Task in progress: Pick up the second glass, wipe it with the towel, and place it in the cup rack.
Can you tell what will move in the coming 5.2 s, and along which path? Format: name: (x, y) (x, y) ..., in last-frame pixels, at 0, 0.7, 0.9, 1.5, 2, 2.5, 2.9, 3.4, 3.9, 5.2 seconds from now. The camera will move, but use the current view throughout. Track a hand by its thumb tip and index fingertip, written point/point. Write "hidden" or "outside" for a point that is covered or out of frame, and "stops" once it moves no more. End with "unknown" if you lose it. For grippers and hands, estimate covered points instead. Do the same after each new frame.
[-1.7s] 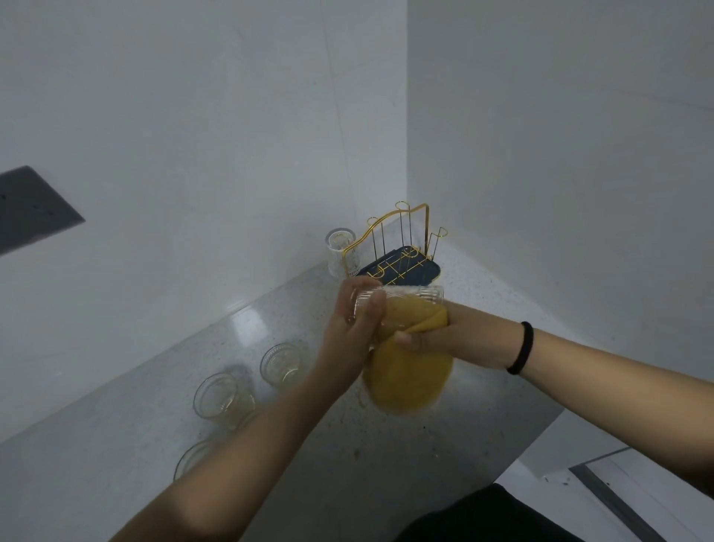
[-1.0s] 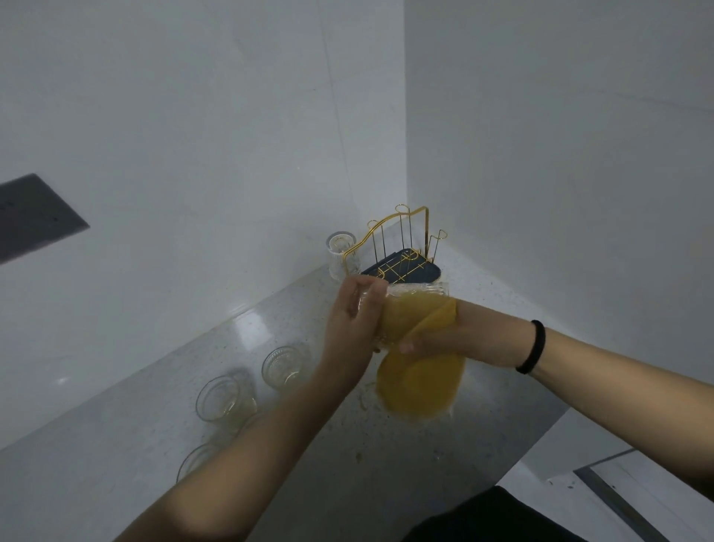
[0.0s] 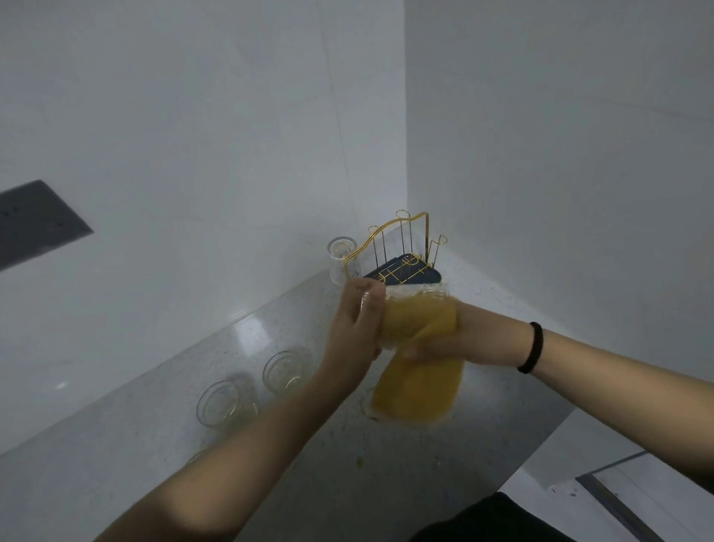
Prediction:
yellow towel: (421, 367) (436, 345) (427, 359) (444, 338) (427, 331) (406, 356) (410, 351) (446, 327) (440, 340) (435, 325)
clear patterned glass: (405, 313) (413, 313) (406, 305) (392, 346) (369, 281) (381, 284) (384, 286) (398, 316) (408, 314) (407, 298)
left hand: (383, 281)/(389, 285) (387, 271)/(409, 299) (401, 291)/(390, 278) (414, 321)/(426, 315) (383, 254)/(381, 251) (399, 261)/(388, 264) (393, 268)/(408, 270) (436, 296)/(422, 281) (417, 279)/(428, 300) (383, 276)/(424, 287)
right hand: (394, 365)/(377, 321) (406, 360)/(381, 330) (404, 336)/(380, 306) (422, 357)/(401, 324) (443, 307)/(410, 296) (432, 287)/(390, 288) (432, 286)/(395, 286) (463, 245)/(429, 259) (462, 241)/(456, 290) (473, 241)/(459, 279)

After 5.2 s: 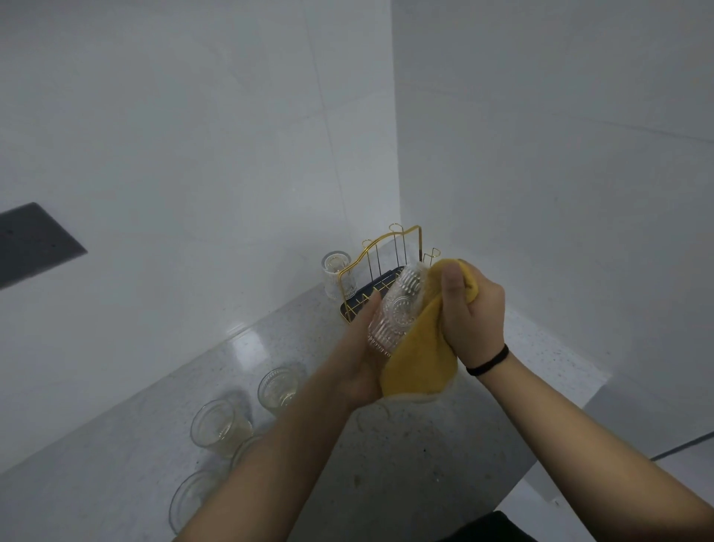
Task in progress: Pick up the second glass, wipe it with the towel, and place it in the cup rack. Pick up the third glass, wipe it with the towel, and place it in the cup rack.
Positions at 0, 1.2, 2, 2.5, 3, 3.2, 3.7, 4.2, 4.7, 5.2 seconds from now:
yellow towel: (425, 341) (421, 322) (425, 295) (404, 258) (403, 265) (403, 269) (404, 275) (398, 275) (362, 338) (350, 395)
clear patterned glass: (399, 313) (405, 296) (376, 275) (354, 215) (370, 243) (373, 250) stops
left hand: (375, 291)/(416, 302) (378, 281)/(417, 293) (358, 257)/(371, 267) (350, 188)/(335, 193) (380, 227)/(364, 224) (385, 235)/(368, 231) (375, 233)/(369, 235) (358, 215)/(355, 222) (363, 315)/(362, 319) (321, 340)/(327, 347)
right hand: (459, 258)/(448, 294) (457, 248)/(446, 277) (443, 240)/(437, 258) (417, 219)/(412, 232) (416, 231)/(411, 245) (416, 236)/(412, 252) (419, 243)/(413, 258) (412, 253)/(403, 257) (368, 289)/(358, 303) (342, 345)/(338, 357)

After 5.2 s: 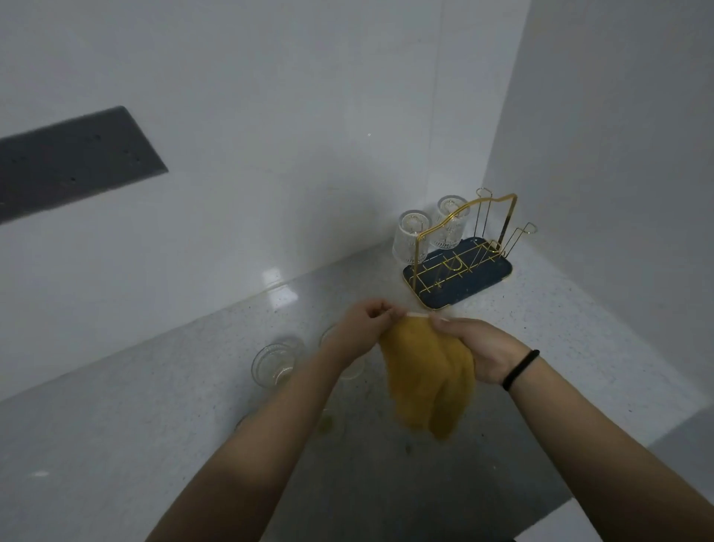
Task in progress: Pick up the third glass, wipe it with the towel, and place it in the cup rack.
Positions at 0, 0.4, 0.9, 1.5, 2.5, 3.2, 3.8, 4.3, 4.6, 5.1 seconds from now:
yellow towel: (427, 371) (414, 371) (425, 357) (512, 364) (555, 371) (537, 368) (534, 372) (538, 381) (536, 380) (534, 387)
clear patterned glass: (344, 353) (348, 349) (379, 338) (465, 340) (510, 297) (488, 285) (498, 288) (506, 303) (497, 294) (491, 298)
left hand: (402, 307)/(406, 315) (369, 352)/(338, 316) (389, 339)/(362, 296) (496, 293)/(487, 297) (512, 248)/(494, 260) (501, 245)/(505, 245) (487, 241)/(480, 251) (517, 255)/(519, 256) (499, 250)/(510, 254) (515, 253)/(508, 253)
right hand: (429, 318)/(416, 328) (414, 328)/(414, 342) (437, 323)/(421, 321) (523, 285)/(491, 265) (576, 265)/(555, 230) (540, 288)/(522, 244) (555, 259)/(507, 257) (563, 258)/(517, 245) (546, 272)/(509, 247) (544, 272)/(514, 240)

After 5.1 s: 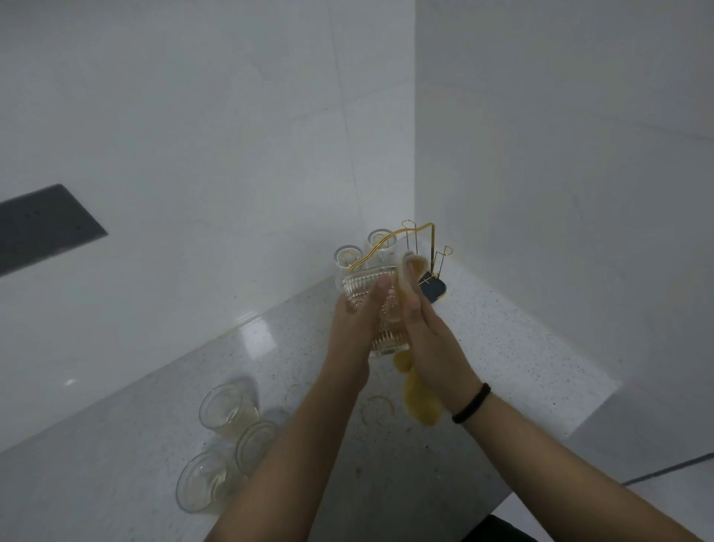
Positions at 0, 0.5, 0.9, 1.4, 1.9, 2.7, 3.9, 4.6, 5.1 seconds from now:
yellow towel: (416, 382) (420, 376) (422, 387) (426, 385) (436, 327) (471, 393) (443, 408) (462, 390) (461, 391)
clear patterned glass: (379, 312) (388, 305) (382, 315) (393, 314) (396, 323) (411, 335) (408, 339) (404, 331) (400, 328)
left hand: (387, 272)/(394, 273) (370, 269)/(394, 271) (394, 278)/(396, 274) (376, 279)/(384, 283) (403, 302)/(404, 292) (413, 328)/(399, 301) (395, 297)/(412, 324) (391, 308)/(389, 301) (388, 311)/(387, 300)
right hand: (406, 284)/(393, 262) (421, 271)/(397, 273) (411, 282)/(398, 258) (430, 268)/(402, 269) (425, 258)/(402, 286) (424, 343)/(390, 328) (390, 365)/(374, 352) (395, 342)/(382, 335) (398, 333)/(380, 331)

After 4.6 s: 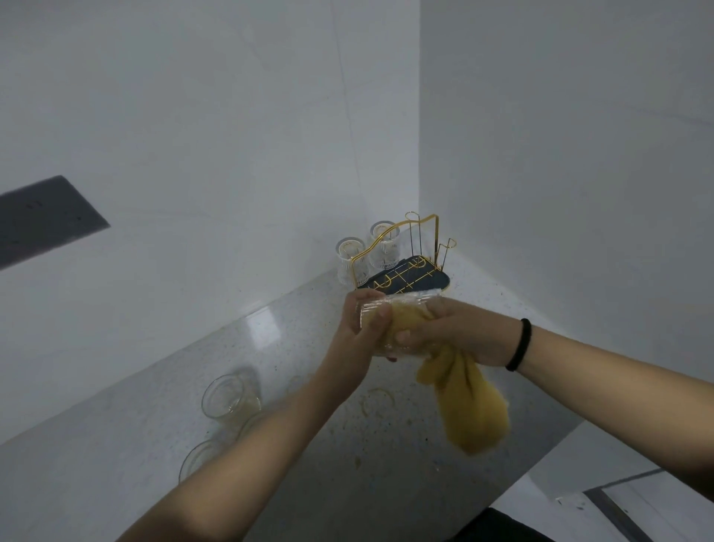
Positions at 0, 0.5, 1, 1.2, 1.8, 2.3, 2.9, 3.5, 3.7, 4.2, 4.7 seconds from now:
yellow towel: (460, 386) (458, 386) (456, 383) (429, 393) (417, 351) (447, 314) (445, 331) (409, 358) (414, 354) (418, 355) (430, 341)
clear patterned glass: (402, 325) (398, 323) (400, 325) (403, 335) (408, 337) (394, 349) (370, 344) (376, 296) (375, 295) (385, 296) (388, 325)
left hand: (389, 302)/(388, 295) (385, 305)/(385, 293) (392, 305)/(386, 294) (393, 300)/(406, 319) (396, 303)/(407, 317) (387, 313)/(406, 346) (382, 335)/(394, 319) (386, 280)/(391, 282) (391, 282)/(388, 277) (407, 285)/(396, 274) (413, 302)/(378, 289)
right hand: (392, 336)/(379, 329) (395, 327)/(377, 325) (388, 348)/(375, 334) (393, 366)/(379, 351) (402, 363)/(390, 354) (418, 389)/(403, 370) (417, 289)/(410, 281) (425, 285)/(395, 291) (425, 296)/(398, 305) (438, 290)/(402, 296) (443, 275)/(408, 283)

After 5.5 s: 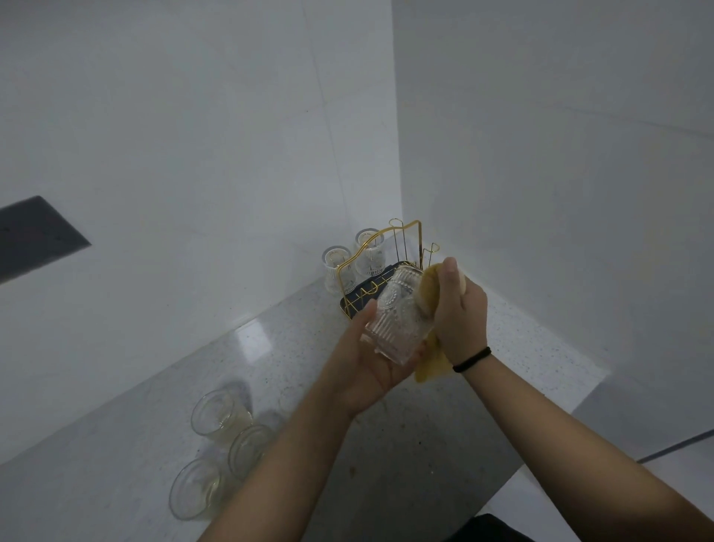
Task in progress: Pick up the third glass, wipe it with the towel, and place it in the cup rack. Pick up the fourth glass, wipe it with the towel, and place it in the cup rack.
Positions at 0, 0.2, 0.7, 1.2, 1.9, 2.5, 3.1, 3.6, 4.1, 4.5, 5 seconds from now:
yellow towel: (433, 330) (430, 340) (431, 331) (438, 329) (444, 286) (444, 249) (450, 252) (450, 254) (450, 259) (434, 272) (380, 362)
clear patterned glass: (400, 314) (400, 310) (401, 305) (405, 303) (409, 276) (385, 200) (395, 218) (398, 231) stops
left hand: (377, 303)/(410, 307) (412, 307)/(385, 301) (411, 301)/(382, 290) (396, 295)/(394, 296) (384, 269)/(406, 281) (375, 181)/(359, 186) (406, 205)/(394, 206) (411, 213)/(391, 213) (400, 209)/(390, 213) (380, 211)/(380, 217) (311, 336)/(314, 340)
right hand: (447, 261)/(441, 301) (446, 247)/(439, 291) (441, 242)/(442, 288) (446, 239)/(444, 284) (462, 225)/(457, 261) (464, 194)/(460, 219) (468, 214)/(464, 240) (469, 217)/(466, 246) (471, 223)/(465, 247) (461, 225)/(441, 251) (391, 299)/(384, 332)

